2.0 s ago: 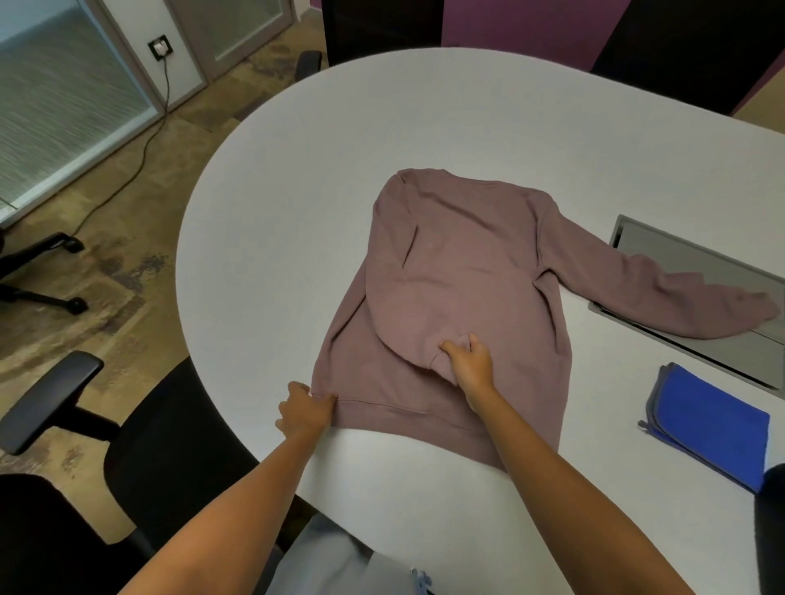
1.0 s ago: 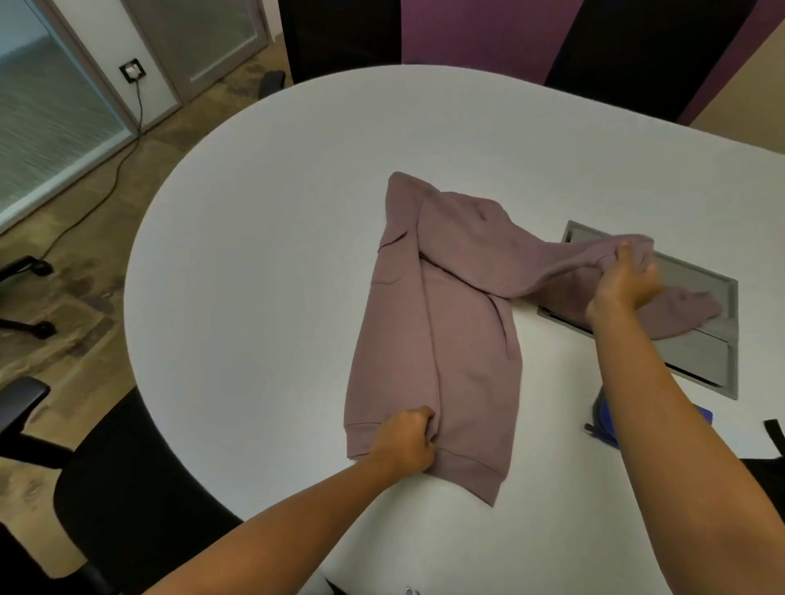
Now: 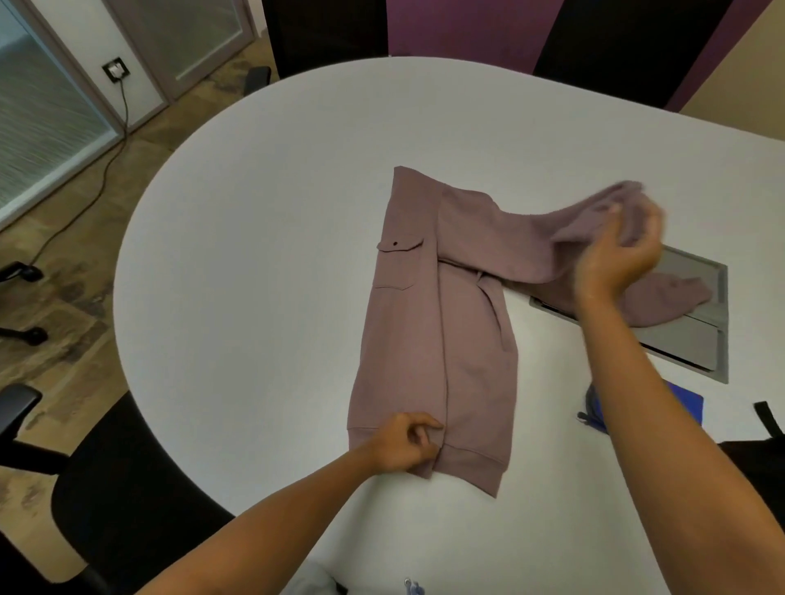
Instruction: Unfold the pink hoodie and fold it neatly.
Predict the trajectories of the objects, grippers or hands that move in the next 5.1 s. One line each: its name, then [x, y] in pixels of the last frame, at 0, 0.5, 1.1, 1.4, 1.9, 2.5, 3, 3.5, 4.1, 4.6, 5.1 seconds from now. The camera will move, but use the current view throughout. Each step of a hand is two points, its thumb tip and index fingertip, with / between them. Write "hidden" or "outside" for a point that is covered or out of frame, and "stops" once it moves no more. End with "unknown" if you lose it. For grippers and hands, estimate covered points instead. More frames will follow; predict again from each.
pink hoodie: [439, 321] [439, 315] [437, 319] [413, 329] [398, 330] [407, 316] [361, 295] [350, 292] [356, 292] stops
left hand: [426, 441]/[436, 427] [380, 402]/[370, 406] [371, 419]/[362, 410] [325, 423]/[321, 410] [357, 315]/[327, 295] [384, 239]/[368, 245] [325, 224]/[323, 227] [379, 261]/[372, 250] [430, 333]/[422, 288] [432, 329]/[421, 287] [369, 252]/[397, 272]
right hand: [598, 219]/[602, 211] [389, 429]/[371, 416] [423, 405]/[436, 379] [417, 391]/[435, 367] [425, 336]/[450, 324] [371, 357]/[406, 294] [319, 329]/[355, 267] [389, 283]/[393, 273] [557, 268]/[594, 293] [585, 266]/[607, 275] [461, 311]/[437, 291]

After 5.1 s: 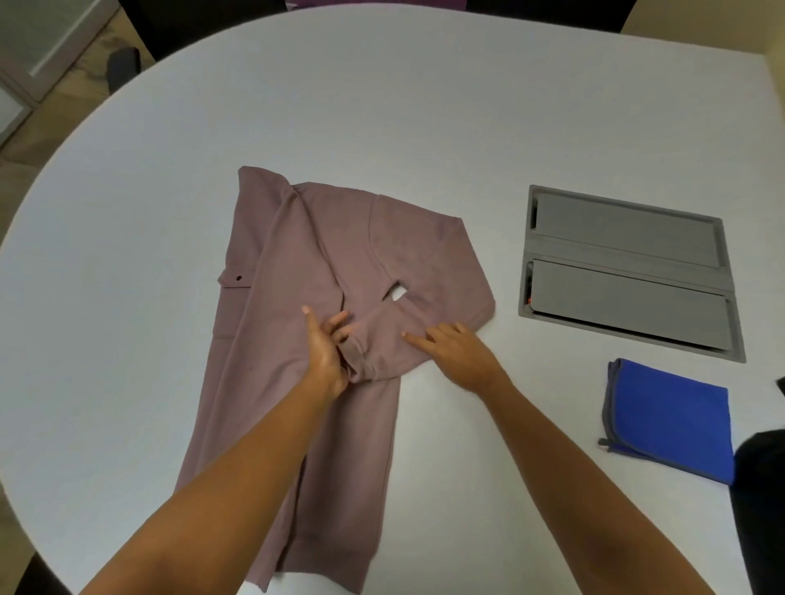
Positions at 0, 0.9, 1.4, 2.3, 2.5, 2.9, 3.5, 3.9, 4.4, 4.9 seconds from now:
pink hoodie: [313, 350] [300, 370] [286, 400] [212, 418] [209, 424] [240, 399] [250, 387] [255, 392] [293, 420] [318, 463]
left hand: [313, 304]/[355, 314] [345, 342]/[339, 328] [280, 248]/[301, 247] outside outside [216, 547]/[245, 560] [227, 506]/[166, 491] [253, 528]/[237, 522] [322, 573]/[328, 563] [362, 536]/[349, 486]
right hand: [444, 344]/[410, 326] [353, 463]/[391, 459] [338, 515]/[369, 475] [243, 548]/[243, 480] [217, 549]/[243, 483] [298, 440]/[284, 468] [260, 520]/[298, 475] outside/[255, 529] [380, 591]/[345, 543] outside/[414, 590]

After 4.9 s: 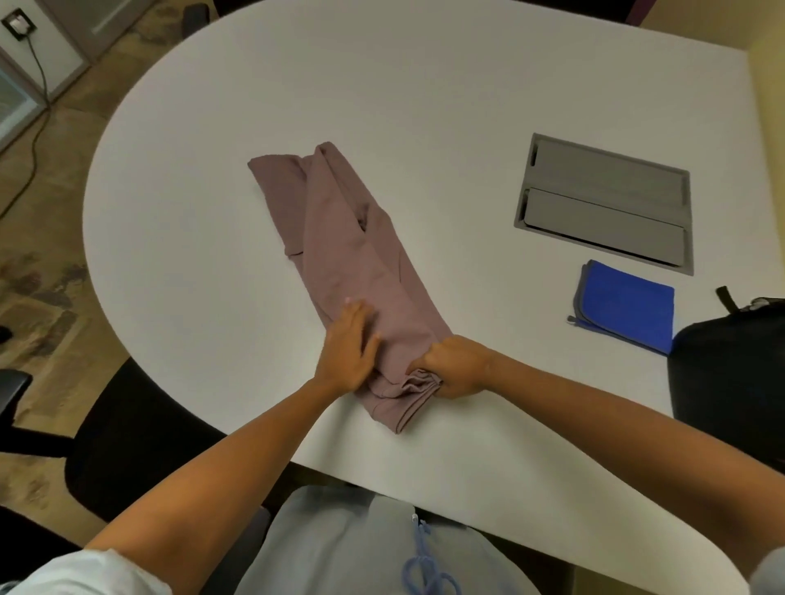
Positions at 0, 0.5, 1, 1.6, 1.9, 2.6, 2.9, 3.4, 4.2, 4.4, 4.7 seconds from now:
pink hoodie: [356, 280] [377, 310] [367, 293] [366, 296] [371, 296] [370, 302] [383, 320] [369, 269] [364, 264] [364, 270] [365, 272]
left hand: [383, 333]/[374, 309] [427, 378]/[425, 357] [334, 301]/[374, 324] [388, 320]/[374, 315] [385, 308]/[378, 288] [410, 342]/[417, 315] [419, 350]/[418, 349] [279, 269]/[332, 285] [355, 253]/[330, 230] [357, 264]/[334, 239] [358, 263]/[333, 241]
right hand: [426, 389]/[418, 377] [461, 410]/[449, 389] [387, 297]/[363, 279] [394, 346]/[389, 301] [403, 368]/[389, 318] [442, 363]/[423, 345] [449, 367]/[436, 354] [378, 207]/[387, 200] [369, 254]/[368, 225] [368, 263]/[371, 230] [369, 263]/[370, 231]

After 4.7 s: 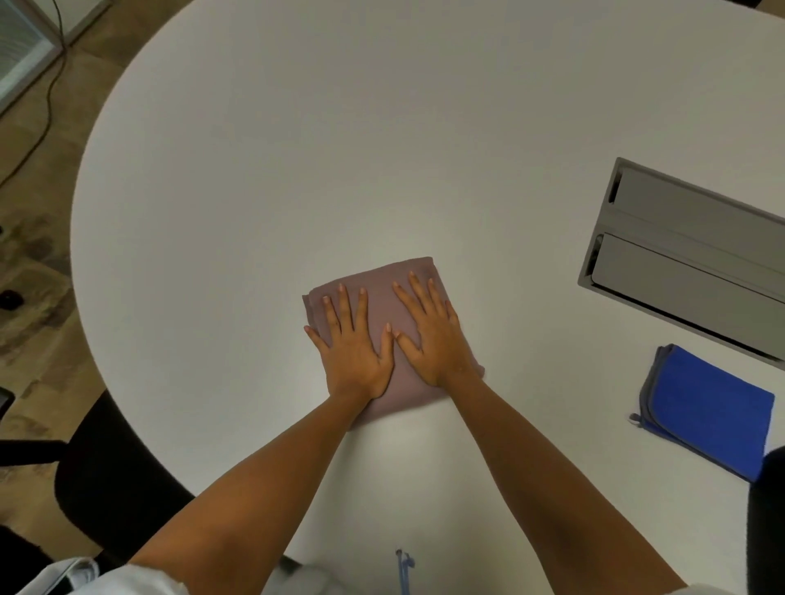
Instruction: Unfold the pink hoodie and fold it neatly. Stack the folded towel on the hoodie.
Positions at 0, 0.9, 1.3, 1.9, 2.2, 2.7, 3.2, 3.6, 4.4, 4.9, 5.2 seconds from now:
pink hoodie: [390, 337] [392, 339] [399, 314] [407, 334] [408, 339] [386, 344] [378, 337] [375, 308] [366, 284] stops
folded blue towel: [709, 409] [709, 409] [709, 409] [709, 409] [709, 409] [709, 409] [709, 409] [709, 409] [697, 408] [571, 376] [540, 371]
left hand: [383, 325]/[355, 292] [384, 327]/[359, 293] [376, 297]/[356, 273] [383, 342]/[370, 355] [382, 333]/[360, 317] [403, 297]/[423, 284] [437, 361]/[411, 311] [429, 343]/[409, 286] [422, 317]/[402, 260] [420, 319]/[401, 262] [415, 328]/[399, 263]
right hand: [397, 328]/[402, 285] [397, 297]/[424, 295] [395, 281]/[426, 256] [427, 407]/[392, 391] [421, 412]/[416, 367] [420, 392]/[437, 324] [425, 367]/[447, 318] [429, 367]/[458, 319] [566, 383]/[630, 389] [446, 380]/[504, 365] [481, 373]/[520, 365]

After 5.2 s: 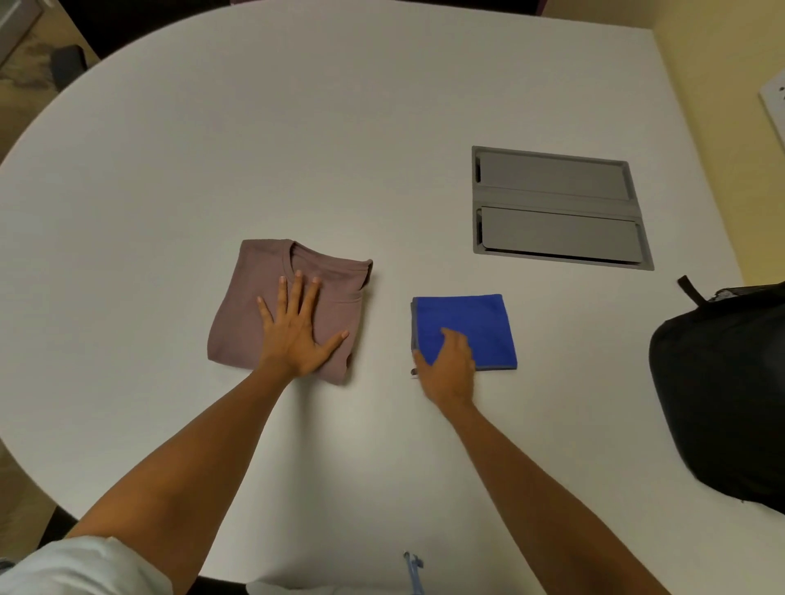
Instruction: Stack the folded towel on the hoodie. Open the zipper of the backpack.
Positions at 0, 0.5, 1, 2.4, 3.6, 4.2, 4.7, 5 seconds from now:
folded blue towel: [464, 331] [462, 332] [459, 334] [270, 271] [261, 263] stops
black Lenovo backpack: [721, 393] [721, 393] [721, 393] [721, 393] [721, 393] [721, 393] [721, 393] outside
left hand: [346, 330]/[314, 280] [329, 339]/[291, 287] [301, 326]/[265, 274] [278, 290]/[243, 260] [321, 346]/[286, 322] [581, 333]/[536, 302] outside outside
right hand: [416, 349]/[446, 332] [472, 347]/[519, 338] [464, 352]/[498, 352] [295, 309]/[303, 306] [418, 371]/[412, 369] [609, 359]/[606, 357] outside outside

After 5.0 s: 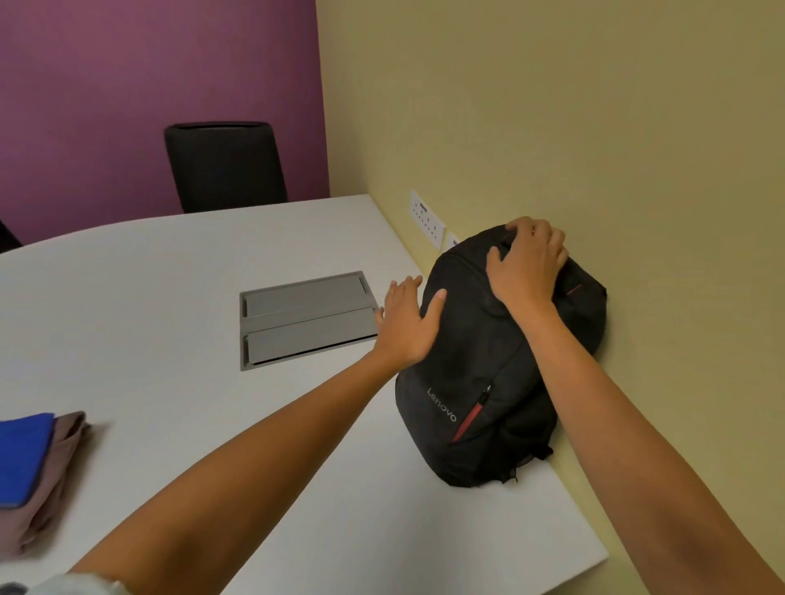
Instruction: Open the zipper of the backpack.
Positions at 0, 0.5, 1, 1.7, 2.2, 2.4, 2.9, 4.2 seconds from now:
black Lenovo backpack: [500, 350] [499, 352] [470, 360] [363, 371] [214, 364] [192, 377] [210, 385] [191, 433]
left hand: [440, 290]/[419, 275] [476, 307]/[452, 291] [487, 349]/[427, 301] [318, 342]/[282, 299] [116, 351]/[123, 343] [40, 364]/[51, 362] [59, 392]/[75, 390] [79, 477]/[106, 453]
right hand: [497, 249]/[510, 232] [500, 259]/[513, 254] [439, 255]/[430, 264] [238, 232]/[228, 236] [71, 216]/[98, 225] [4, 260]/[71, 271] [237, 283]/[232, 294] [282, 395]/[287, 408]

